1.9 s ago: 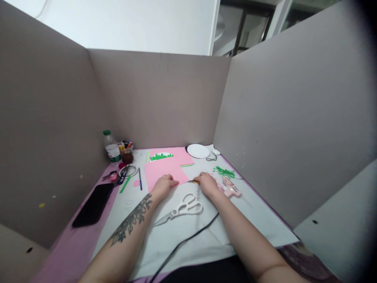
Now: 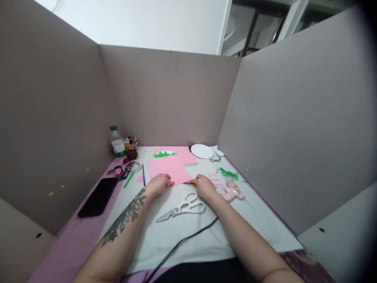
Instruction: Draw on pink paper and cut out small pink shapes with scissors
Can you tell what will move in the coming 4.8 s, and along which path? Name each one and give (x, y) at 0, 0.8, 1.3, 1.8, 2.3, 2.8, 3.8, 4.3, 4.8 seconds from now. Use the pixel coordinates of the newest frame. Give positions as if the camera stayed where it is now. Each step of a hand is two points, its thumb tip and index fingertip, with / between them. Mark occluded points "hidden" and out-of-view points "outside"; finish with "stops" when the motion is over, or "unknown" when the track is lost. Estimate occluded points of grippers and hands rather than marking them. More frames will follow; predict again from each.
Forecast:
yellow pencil: (191, 184) (188, 185) (183, 187) (174, 190) (165, 191) (158, 197) (179, 195) hidden hidden
left hand: (172, 184)/(174, 185) (168, 185)/(170, 183) (167, 186)/(171, 183) (167, 185)/(168, 187) (165, 185)/(165, 189) (163, 186)/(167, 188) (176, 198)/(175, 197) unknown
right hand: (197, 185)/(189, 183) (193, 187)/(185, 184) (189, 188)/(183, 187) (180, 192)/(175, 190) (172, 193)/(167, 192) (164, 197)/(160, 196) (202, 192)/(199, 191) (197, 185)/(195, 183) (193, 185)/(192, 188)

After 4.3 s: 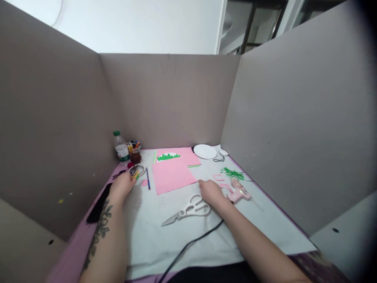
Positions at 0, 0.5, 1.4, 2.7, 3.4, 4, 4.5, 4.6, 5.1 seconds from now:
pink paper strip: hidden hidden hidden (166, 182) (165, 181) (175, 173) (176, 178) stops
right hand: (202, 187)/(199, 185) (197, 187)/(196, 190) (194, 187)/(190, 185) (188, 183)/(182, 179) (187, 187)/(180, 183) (190, 184)/(184, 177) (189, 181)/(188, 178) (189, 181)/(188, 178) (187, 178)/(188, 181)

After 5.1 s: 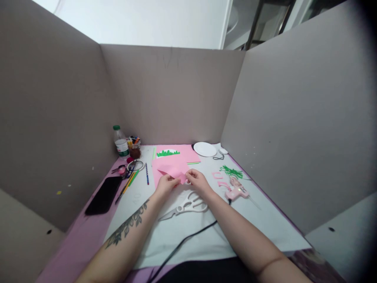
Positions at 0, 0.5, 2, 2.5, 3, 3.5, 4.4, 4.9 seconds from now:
white scissors: (185, 208) (185, 208) (185, 208) (185, 208) (185, 208) (185, 208) (183, 188) (182, 185)
pink paper strip: (176, 174) (177, 174) (177, 175) (178, 174) (180, 174) (182, 174) (154, 161) (159, 169)
left hand: (181, 180)/(179, 181) (177, 176)/(174, 182) (180, 185)/(181, 184) (180, 185)/(180, 184) (177, 183)/(178, 176) (182, 180)/(180, 178) (153, 167)/(153, 157) (157, 176)/(160, 163)
right hand: (186, 175)/(187, 178) (186, 180)/(187, 181) (184, 181)/(182, 182) (184, 181)/(182, 182) (182, 180)/(184, 179) (183, 178)/(184, 179) (192, 196)/(189, 193) (193, 199)/(187, 193)

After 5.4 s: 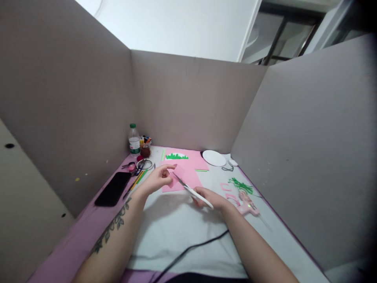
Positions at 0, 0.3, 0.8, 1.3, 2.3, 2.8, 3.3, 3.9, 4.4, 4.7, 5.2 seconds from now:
white scissors: (191, 190) (191, 190) (190, 189) (194, 183) (189, 184) (187, 187) stops
left hand: (170, 180)/(177, 169) (170, 180)/(176, 170) (170, 181)/(177, 169) (170, 174)/(170, 162) (175, 170)/(169, 166) (175, 171)/(170, 164) (177, 173)/(171, 167) stops
right hand: (198, 208)/(195, 200) (199, 207)/(195, 200) (199, 206)/(196, 200) (196, 198)/(198, 194) (184, 193)/(185, 194) (182, 200)/(183, 198) (183, 198)/(184, 198) (185, 198)/(184, 199) stops

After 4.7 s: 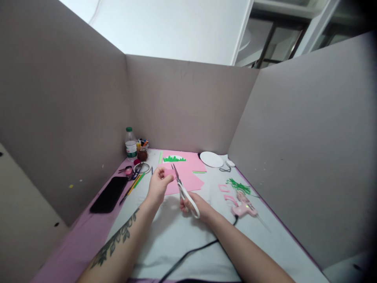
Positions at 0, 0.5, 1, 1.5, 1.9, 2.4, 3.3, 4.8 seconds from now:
right hand: (183, 200)/(182, 203) (185, 201)/(183, 204) (183, 203)/(185, 204) (184, 205)/(184, 205) (186, 208)/(186, 206) (185, 207)/(186, 206) (188, 209)/(188, 206) unknown

